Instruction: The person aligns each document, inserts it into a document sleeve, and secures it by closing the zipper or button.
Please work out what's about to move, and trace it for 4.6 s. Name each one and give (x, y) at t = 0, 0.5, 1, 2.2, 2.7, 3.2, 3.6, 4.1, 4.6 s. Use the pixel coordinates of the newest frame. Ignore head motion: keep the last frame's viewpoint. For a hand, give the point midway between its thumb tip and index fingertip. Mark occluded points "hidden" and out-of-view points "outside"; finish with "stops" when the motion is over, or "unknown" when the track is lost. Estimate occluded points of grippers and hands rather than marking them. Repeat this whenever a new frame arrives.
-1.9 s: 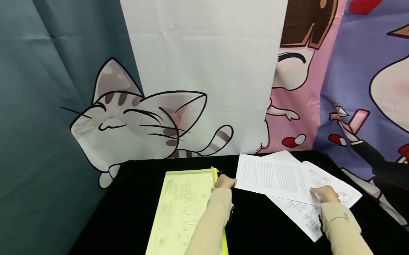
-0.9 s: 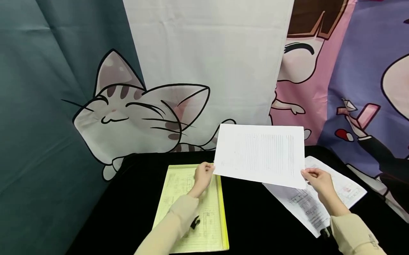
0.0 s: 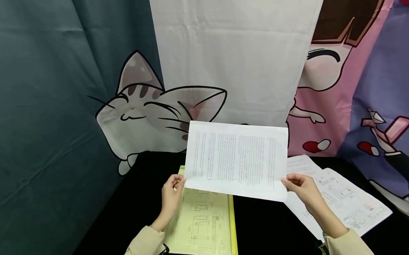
white printed text document: (236, 159) (234, 153) (222, 151) (226, 187) (236, 196) (245, 182) (252, 165) (250, 160) (245, 163)
left hand: (184, 179) (188, 166) (209, 161) (210, 186) (218, 191) (212, 187) (207, 179) (219, 180) (216, 179)
right hand: (283, 182) (276, 178) (262, 182) (263, 182) (257, 188) (265, 179) (270, 174) (266, 173) (263, 177)

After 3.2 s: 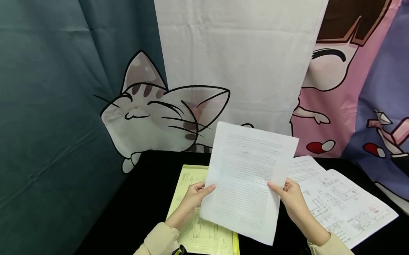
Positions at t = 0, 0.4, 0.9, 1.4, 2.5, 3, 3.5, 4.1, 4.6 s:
white printed text document: (247, 181) (254, 165) (253, 160) (248, 163) (224, 204) (231, 185) (232, 167) (226, 167) (225, 176)
left hand: (214, 186) (209, 179) (222, 180) (218, 179) (192, 194) (188, 183) (205, 178) (211, 179) (208, 186)
right hand: (268, 180) (273, 174) (268, 173) (265, 177) (268, 188) (276, 182) (269, 186) (258, 193) (261, 189)

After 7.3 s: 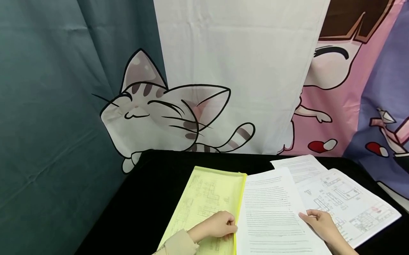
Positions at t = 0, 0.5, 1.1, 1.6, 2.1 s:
white printed text document: (275, 216) (273, 214) (263, 213) (252, 214) (251, 213)
right hand: (302, 219) (301, 216) (290, 216) (278, 213) (280, 219)

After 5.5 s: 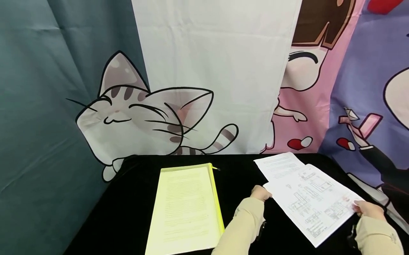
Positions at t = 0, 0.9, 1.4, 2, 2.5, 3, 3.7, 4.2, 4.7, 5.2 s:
white technical drawing document: hidden (256, 176) (254, 180) (244, 173) (236, 178) (234, 181) (231, 152) (226, 154) (217, 168) (217, 187)

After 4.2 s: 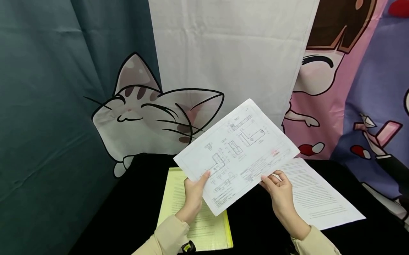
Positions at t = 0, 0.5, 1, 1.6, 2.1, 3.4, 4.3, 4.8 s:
white technical drawing document: (235, 156) (225, 170) (225, 189) (231, 196) (237, 181) (228, 154) (219, 173) (226, 197)
left hand: (207, 171) (197, 178) (191, 189) (194, 192) (182, 184) (217, 165) (206, 181) (209, 197)
right hand: (266, 176) (278, 173) (268, 183) (267, 186) (273, 180) (259, 174) (258, 193) (254, 192)

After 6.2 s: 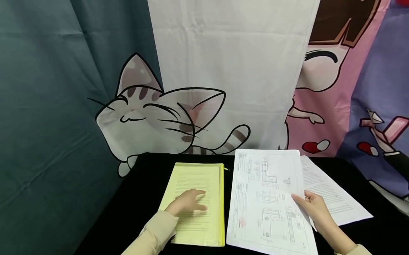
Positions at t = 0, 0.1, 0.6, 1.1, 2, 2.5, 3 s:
white technical drawing document: (269, 200) (271, 202) (269, 207) (267, 211) (262, 212) (259, 212) (255, 207)
left hand: (205, 203) (212, 201) (220, 207) (219, 203) (214, 200) (219, 205) (221, 208)
right hand: (294, 195) (294, 196) (293, 200) (290, 205) unknown

